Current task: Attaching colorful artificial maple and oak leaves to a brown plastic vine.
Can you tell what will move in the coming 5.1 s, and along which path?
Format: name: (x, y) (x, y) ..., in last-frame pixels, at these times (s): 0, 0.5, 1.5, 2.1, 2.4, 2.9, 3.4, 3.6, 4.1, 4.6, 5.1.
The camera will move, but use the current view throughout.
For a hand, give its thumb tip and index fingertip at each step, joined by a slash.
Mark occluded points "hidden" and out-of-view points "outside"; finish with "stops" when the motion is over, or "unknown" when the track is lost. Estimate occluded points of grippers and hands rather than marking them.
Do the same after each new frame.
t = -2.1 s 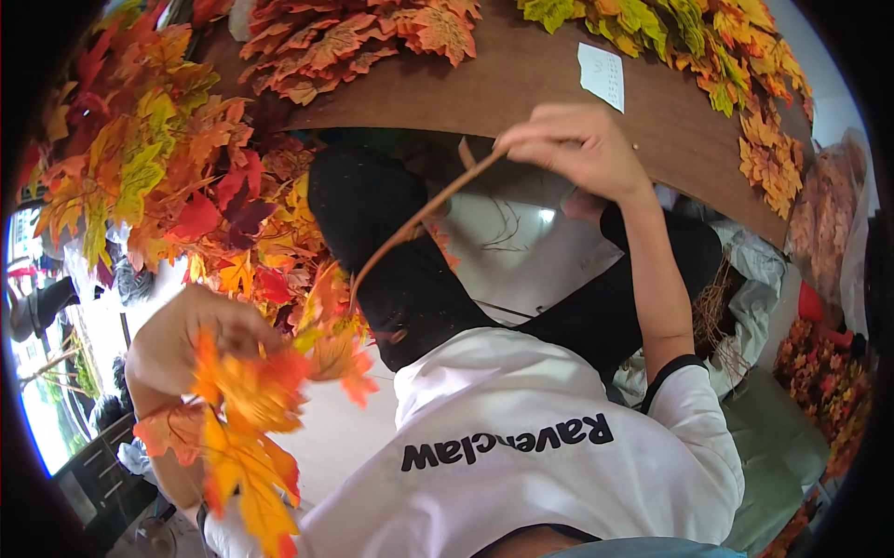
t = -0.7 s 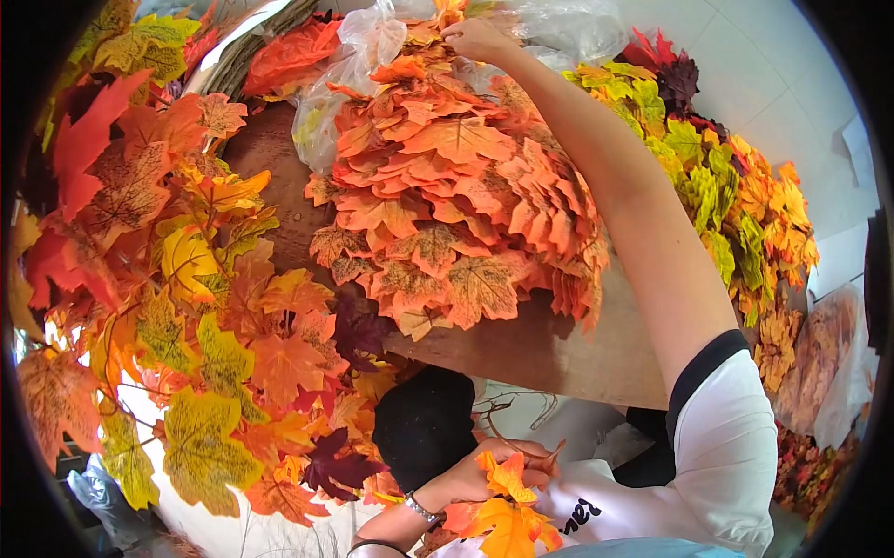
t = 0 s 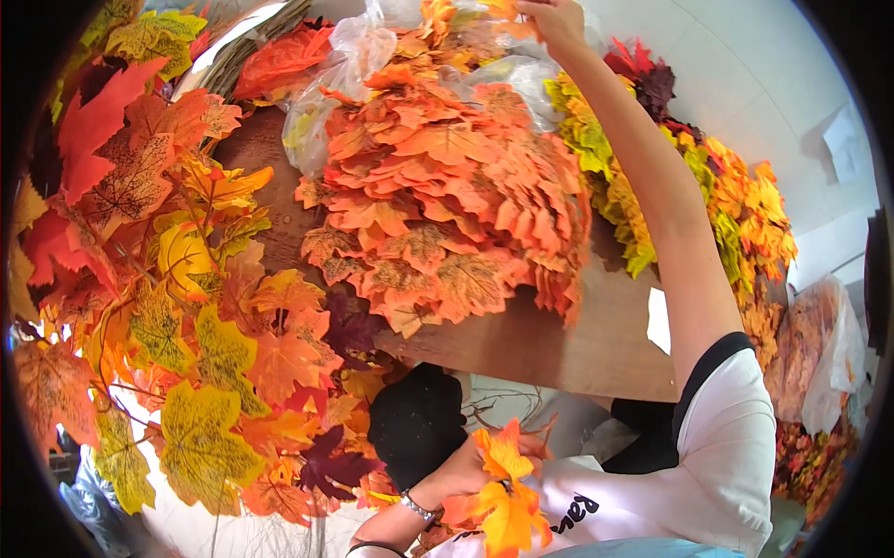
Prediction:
brown plastic vine with leaves: (503, 481) (529, 469) (577, 453) (585, 460) (579, 457) (586, 469) (584, 466) (586, 463) (577, 471) (579, 478) (583, 478)
yellow-orange maple leaf sprig: (506, 14) (617, 303) (660, 351) (634, 381) (635, 386) (620, 417) (623, 414) (633, 414) (596, 467) (623, 417) (626, 434)
left hand: (527, 482)/(538, 460) (554, 457)/(553, 444) (596, 439)/(594, 420) (598, 442)/(594, 410) (598, 434)/(591, 404) (589, 434)/(589, 417) (598, 439)/(593, 407) (591, 447)/(596, 409) (603, 443)/(609, 421) (602, 431)/(602, 415) (598, 426)/(604, 404)
right hand: outside/(523, 4) (632, 281)/(627, 268) (655, 378)/(649, 367) (629, 417)/(615, 418) (630, 426)/(619, 427) (629, 437)/(628, 418) (617, 443)/(611, 433) (620, 439)/(614, 430) (592, 460)/(601, 447) (605, 458)/(590, 436) (606, 454)/(594, 449)

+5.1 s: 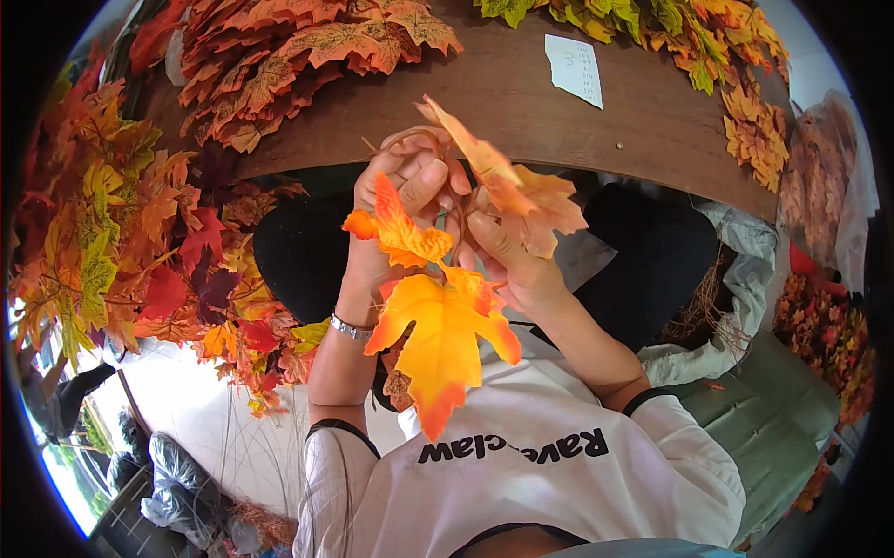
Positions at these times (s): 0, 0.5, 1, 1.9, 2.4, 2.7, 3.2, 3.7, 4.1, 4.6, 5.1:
brown plastic vine with leaves: (447, 258) (471, 254) (472, 260) (427, 290) (348, 343) (363, 322) (384, 255) (407, 267) (401, 270) (449, 247) (456, 253)
yellow-orange maple leaf sprig: (510, 188) (539, 185) (543, 184) (447, 236) (335, 384) (375, 338) (396, 296) (420, 292) (419, 287) (454, 275) (459, 270)
speckled coral-orange leaf sprig: hidden hidden hidden hidden hidden hidden (359, 39) (346, 43) (362, 25) (474, 141) (487, 138)
left hand: (426, 166)/(438, 139) (415, 164)/(444, 129) (469, 202)/(465, 137) (406, 158)/(426, 144) (314, 296)/(345, 283) (329, 278)/(340, 249) (381, 243)/(386, 241) (410, 242)/(422, 222) (408, 239)/(423, 211) (463, 201)/(460, 174) (470, 193)/(463, 165)
right hand: (478, 220)/(466, 218) (516, 211)/(502, 205) (520, 216)/(500, 196) (453, 279)/(466, 251) (371, 363)/(361, 356) (403, 319)/(376, 299) (437, 136)/(429, 152) (406, 46)/(413, 37) (411, 18)/(409, 9) (511, 170)/(493, 166) (509, 167)/(512, 167)

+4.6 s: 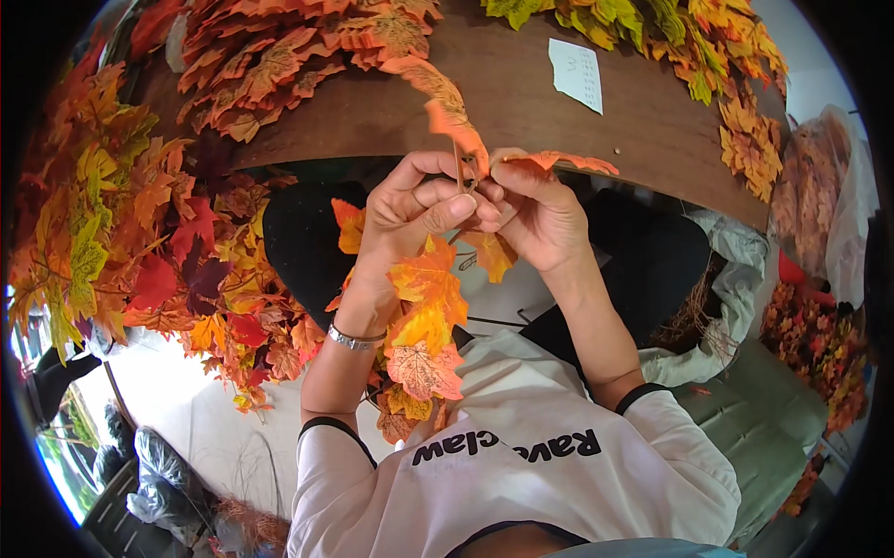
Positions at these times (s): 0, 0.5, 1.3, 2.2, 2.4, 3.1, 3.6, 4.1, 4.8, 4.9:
brown plastic vine with leaves: (450, 244) (457, 250) (453, 251) (454, 256) (456, 257) (451, 289) (444, 250) (430, 242) (414, 205) (415, 206)
yellow-orange maple leaf sprig: (454, 272) (459, 267) (451, 274) (460, 269) (465, 266) (466, 287) (467, 302) (463, 289) (460, 234) (460, 235)
speckled coral-orange leaf sprig: (482, 139) (494, 137) (510, 141) (501, 166) (501, 153) (505, 253) (517, 160) (464, 152) (452, 128) (453, 129)
left hand: (466, 199)/(464, 172) (473, 191)/(467, 163) (473, 191)/(459, 150) (481, 202)/(470, 158) (487, 203)/(484, 165) (473, 211)/(483, 188) (471, 178)/(467, 163) (446, 182)/(438, 170) (448, 183)/(460, 176) (451, 183)/(464, 177)
right hand: (514, 170)/(496, 165) (513, 167)/(515, 167) (513, 173)/(509, 158) (538, 196)/(519, 186) (521, 192)/(503, 170) (501, 255)/(486, 218) (508, 196)/(484, 183) outside outside outside

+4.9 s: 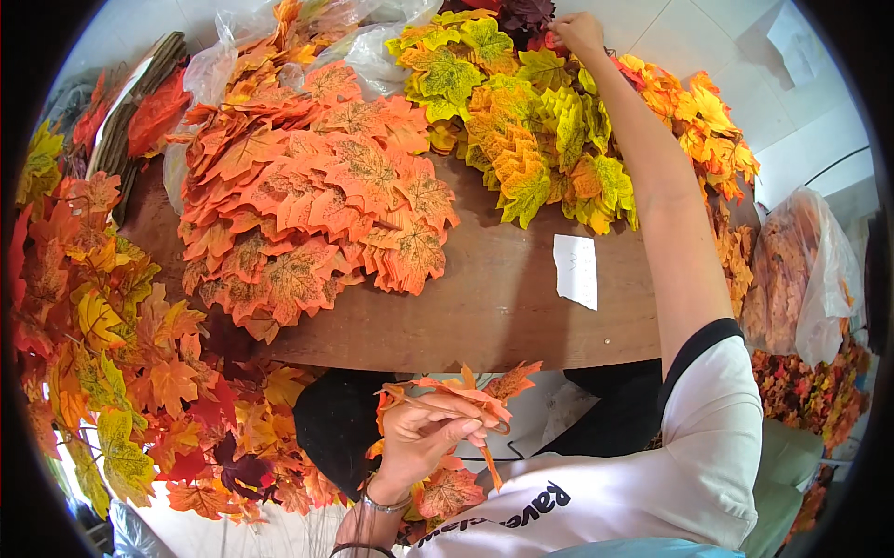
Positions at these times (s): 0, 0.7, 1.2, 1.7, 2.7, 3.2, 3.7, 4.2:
brown plastic vine with leaves: (447, 439) (464, 446) (470, 454) stops
yellow-orange maple leaf sprig: (486, 463) (486, 480) (488, 481) (478, 484) (475, 486) (471, 484) (477, 482) (481, 482)
speckled coral-orange leaf sprig: (482, 388) (490, 381) (480, 375) (464, 389) (465, 392) (462, 388) (463, 388) (470, 391)
red and burgundy leaf sprig: (550, 36) (636, 191) (478, 349) (475, 347) (487, 340) (485, 338) (524, 343) (509, 367)
left hand: (476, 420)/(485, 412) (482, 402)/(479, 402) (489, 405)/(486, 395) stops
right hand: (552, 24)/(553, 27) (620, 180)/(598, 173) (525, 373)/(509, 361) (509, 385)/(491, 388) (514, 386)/(495, 394) (510, 392)/(495, 400) (505, 397)/(495, 398) (510, 409)/(502, 408)

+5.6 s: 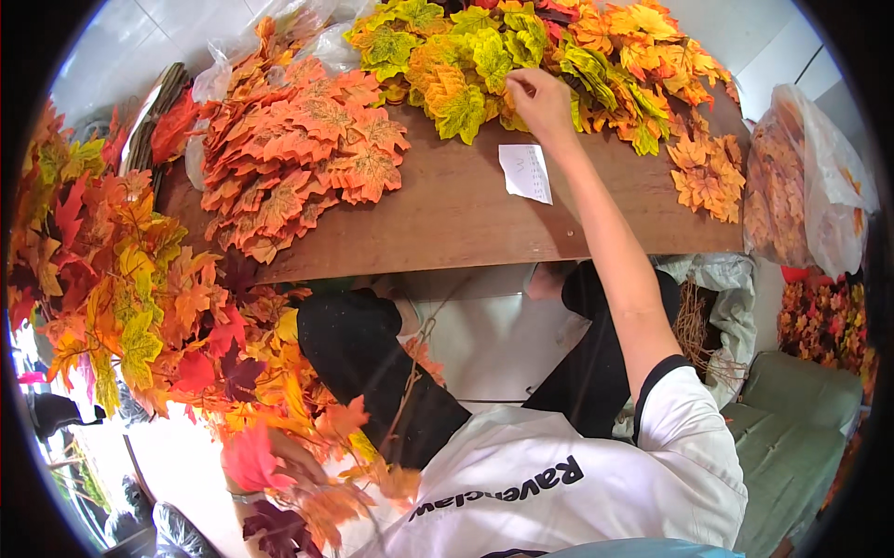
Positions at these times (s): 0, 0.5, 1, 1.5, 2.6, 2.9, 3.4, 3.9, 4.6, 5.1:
brown plastic vine with leaves: (370, 467) (370, 444) (402, 394) (421, 376) (438, 341) (438, 339) (433, 339) (429, 338) (429, 336) (452, 353)
yellow-orange maple leaf sprig: hidden hidden hidden (399, 432) (402, 429) (408, 425) (411, 423) (413, 422) (406, 420) (421, 428)
speckled coral-orange leaf sprig: (335, 467) hidden hidden hidden (503, 377) (506, 367) (511, 366) (419, 370) (499, 361) (423, 384)
red and burgundy leaf sprig: (265, 488) (306, 455) (369, 410) (441, 349) (430, 334) (430, 334) (430, 334) (431, 325) (423, 328) (441, 338)
yellow-green leaf sprig: hidden (477, 55) (458, 64) (458, 75) (442, 224) (415, 251) (423, 246) (441, 242) (443, 237) (494, 275)
left hand: (361, 401)/(368, 404) (344, 439)/(349, 445) (403, 398)/(415, 402) (437, 337)/(445, 313) (423, 291)/(425, 284) (422, 293)/(423, 284) (415, 303)/(416, 290) (415, 301)/(415, 285) (423, 288)/(417, 265) (428, 311)/(415, 285)
right hand: (509, 83)/(509, 77) (496, 73)/(494, 50) (479, 79)/(468, 75) (486, 52)/(479, 49) (464, 254)/(448, 262) (456, 262)/(439, 277) (453, 269)/(436, 270) (447, 270)/(441, 292) (450, 282)/(429, 277) (453, 300)/(440, 275)

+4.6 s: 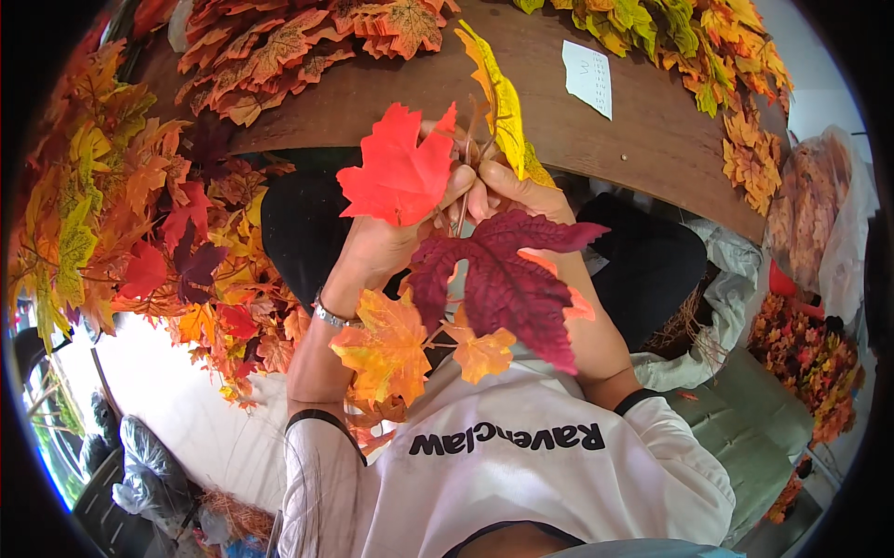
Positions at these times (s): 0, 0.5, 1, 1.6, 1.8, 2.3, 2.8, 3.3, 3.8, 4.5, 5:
brown plastic vine with leaves: (458, 237) (474, 264) (483, 296) (422, 321) (382, 341) (392, 349) (429, 320) (431, 310) (445, 297) stops
yellow-orange maple leaf sprig: (412, 349) (425, 358) (404, 368) hidden hidden hidden hidden hidden hidden hidden hidden
speckled coral-orange leaf sprig: (545, 286) (435, 300) hidden hidden hidden hidden hidden hidden hidden hidden hidden
red and burgundy leaf sprig: (450, 226) (467, 243) (489, 268) (424, 336) (371, 379) (319, 405) (381, 376) (385, 369) (403, 369) stops
yellow-green leaf sprig: (503, 112) (542, 178) (547, 187) (456, 253) (394, 306) (360, 397) (455, 344) (467, 317) (487, 297) (484, 296) (483, 308)
speckled coral-orange leaf sprig: hidden hidden hidden hidden hidden outside outside (549, 17) (475, 143) (476, 137) (481, 143)
left hand: (463, 172)/(456, 142) (455, 205)/(444, 168) (477, 174)/(482, 154) (411, 179)/(435, 175) (392, 237)/(410, 233) (377, 372)/(382, 364) (462, 280)/(468, 260) (454, 242)/(447, 232) (460, 222)/(449, 210) (459, 223)/(448, 211) (455, 222)/(442, 214)
right hand: (501, 171)/(471, 159) (486, 196)/(471, 163) (487, 214)/(471, 177) (464, 269)/(452, 229) (402, 343)/(391, 304) (443, 384)/(437, 369) outside (538, 60)/(527, 44) (486, 198)/(467, 198) (491, 196)/(471, 199) (485, 213)/(470, 202)

